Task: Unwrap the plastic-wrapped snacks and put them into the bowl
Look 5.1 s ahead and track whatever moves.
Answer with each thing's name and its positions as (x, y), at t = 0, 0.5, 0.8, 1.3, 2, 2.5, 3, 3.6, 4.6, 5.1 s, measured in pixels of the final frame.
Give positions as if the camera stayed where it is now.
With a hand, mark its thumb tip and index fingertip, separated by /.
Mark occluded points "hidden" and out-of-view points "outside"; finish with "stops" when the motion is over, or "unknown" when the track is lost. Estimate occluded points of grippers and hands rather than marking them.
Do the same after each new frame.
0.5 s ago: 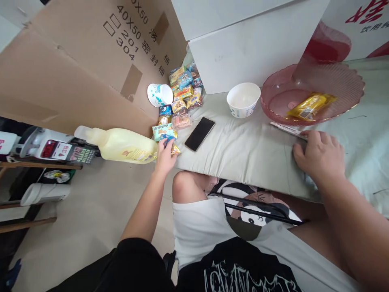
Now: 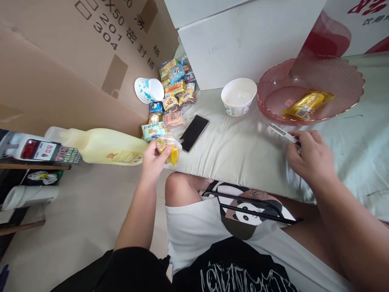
white utility knife: (288, 136) (278, 134) (262, 149) (266, 144) (258, 137) (251, 136) (261, 140) (257, 147) (263, 154) (263, 154)
yellow snack packets: (168, 148) (228, 136) (233, 136) (238, 133) (233, 129) (233, 130) (219, 120) (227, 126) (234, 128) (240, 130)
clear plastic wrap: (168, 147) (228, 137) (234, 137) (240, 132) (234, 125) (235, 126) (224, 122) (232, 130) (239, 131) (241, 130)
left hand: (174, 147)/(171, 143) (224, 126)/(230, 126) (233, 127)/(239, 125) (243, 146)/(238, 127) (242, 142)/(227, 119) (239, 142)/(232, 122) (221, 126)/(208, 111) (232, 134)/(221, 117) (224, 122)/(220, 123) (221, 123)/(220, 125)
right hand: (289, 143)/(286, 135) (274, 143)/(276, 140) (243, 157)/(255, 155) (246, 147)/(252, 151) (253, 142)/(251, 142) (253, 142)/(246, 138) (262, 144)/(257, 137) (257, 147)/(252, 145) (266, 142)/(261, 143) (273, 136)/(274, 137)

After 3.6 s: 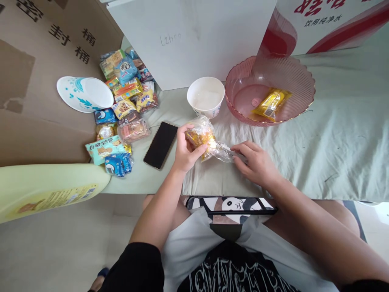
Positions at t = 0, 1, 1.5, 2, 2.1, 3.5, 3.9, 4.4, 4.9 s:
white utility knife: (234, 154) (243, 163) stops
yellow snack packets: (200, 139) (208, 140) (215, 141) (221, 142) (221, 142) (222, 143) (220, 148) (213, 153) (216, 144)
clear plastic wrap: (207, 141) (214, 143) (216, 141) (226, 142) (226, 142) (227, 142) (227, 146) (215, 150) (216, 144)
left hand: (207, 147)/(192, 128) (197, 134)/(192, 133) (193, 133)/(192, 136) (216, 149)/(213, 141) (216, 147)/(212, 143) (213, 147)/(210, 147) (202, 138)/(200, 143) (189, 143)/(180, 140) (166, 145)/(167, 147)
right hand: (235, 156)/(230, 152) (243, 151)/(239, 153) (249, 144)/(250, 144) (255, 142)/(253, 145) (256, 141)/(255, 145) (261, 138)/(264, 140) (261, 137)/(264, 133) (250, 143)/(253, 130) (264, 140)/(262, 137)

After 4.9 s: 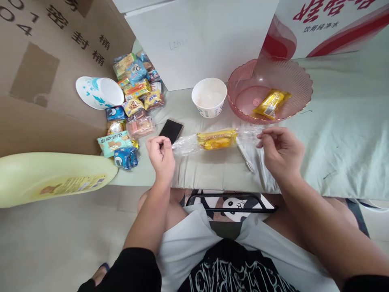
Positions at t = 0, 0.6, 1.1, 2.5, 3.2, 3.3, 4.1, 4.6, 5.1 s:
yellow snack packets: (217, 140) (229, 144) (229, 136) (225, 137) (222, 146) (222, 146) (217, 156) (284, 91) (263, 89)
clear plastic wrap: (217, 140) (228, 143) (230, 134) (230, 137) (235, 136) (236, 136) (183, 168) (182, 165) (198, 207)
left hand: (170, 139)/(171, 142) (188, 137)/(191, 143) (182, 124)/(180, 134) (184, 128)/(190, 141) (194, 132)/(192, 118) (186, 130)/(182, 114) (148, 132)/(152, 143) (132, 137)/(142, 144) (182, 163)/(199, 160)
right hand: (261, 136)/(260, 134) (268, 137)/(267, 132) (277, 128)/(277, 128) (281, 128)/(279, 136) (278, 132)/(285, 126) (288, 131)/(292, 129) (223, 163)/(222, 137) (268, 117)/(309, 73) (194, 186)/(197, 180)

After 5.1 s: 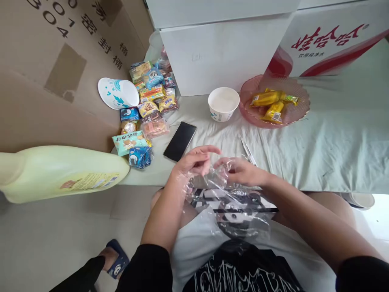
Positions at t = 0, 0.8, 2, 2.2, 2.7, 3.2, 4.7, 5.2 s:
clear plastic wrap: (224, 197) (248, 154) (231, 161) (234, 163) (235, 163) (227, 169) (239, 146) (236, 148)
left hand: (209, 156)/(221, 155) (221, 142)/(213, 147) (194, 143)/(194, 149) (195, 142)/(194, 150) (215, 146)/(206, 154) (210, 143)/(204, 150) (238, 141)/(221, 124) (235, 142)/(220, 124)
right hand: (219, 178)/(218, 174) (286, 134)/(282, 142) (275, 151)/(274, 154) (275, 150)/(275, 152) (282, 145)/(278, 146) (256, 162)/(253, 158) (255, 149)/(249, 146) (253, 151)/(249, 141)

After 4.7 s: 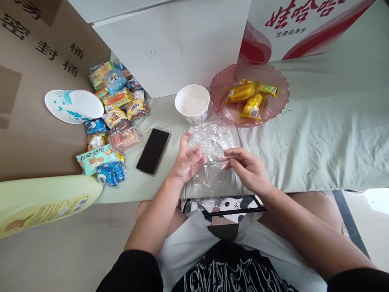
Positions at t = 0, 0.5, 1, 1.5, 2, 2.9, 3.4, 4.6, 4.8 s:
clear plastic wrap: (210, 156) (208, 158) (213, 169) (213, 173) (222, 159) (213, 155) (172, 142) (218, 166) (210, 149)
left hand: (205, 154)/(192, 131) (203, 154)/(189, 133) (206, 156)/(207, 152) (201, 153)/(199, 158) (212, 162)/(207, 159) (202, 161)/(203, 157) (163, 147)/(156, 156) (219, 147)/(216, 158) (208, 151)/(200, 147)
right hand: (227, 158)/(222, 154) (227, 160)/(222, 148) (233, 157)/(228, 157) (229, 161)/(227, 157) (231, 156)/(235, 161) (230, 162)/(225, 149) (232, 158)/(229, 160) (237, 153)/(230, 163) (228, 148)/(228, 156)

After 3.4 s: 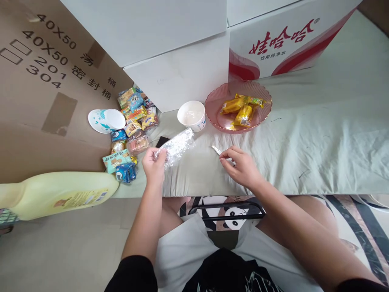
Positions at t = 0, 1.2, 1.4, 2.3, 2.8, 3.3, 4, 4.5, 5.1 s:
white utility knife: (222, 155) (222, 155) (223, 155) (224, 154) (224, 154) (224, 155) (228, 156) (203, 151) hidden
clear plastic wrap: (176, 147) (213, 167) (207, 153) (191, 117) hidden hidden hidden hidden hidden
black smartphone: (160, 148) (160, 148) (160, 148) (160, 148) (163, 154) (164, 152) (176, 140) stops
plastic-wrapped blue snack pack: (126, 172) (126, 172) (126, 172) (126, 172) (126, 172) (126, 172) (126, 172) (126, 172) (124, 180)
left hand: (166, 149)/(160, 157) (209, 150)/(209, 160) (202, 153)/(197, 150) (174, 129)/(170, 124) (169, 153)/(160, 144) (171, 154)/(162, 142) (183, 151)/(190, 135) (157, 140)/(156, 135) (104, 159)/(111, 147)
right hand: (223, 160)/(220, 162) (224, 154)/(219, 163) (218, 151)/(220, 158) (227, 148)/(229, 156) (225, 157)/(227, 165) (225, 155)/(227, 162) (227, 162)/(229, 155) (189, 161)/(195, 162) (125, 180)/(132, 172)

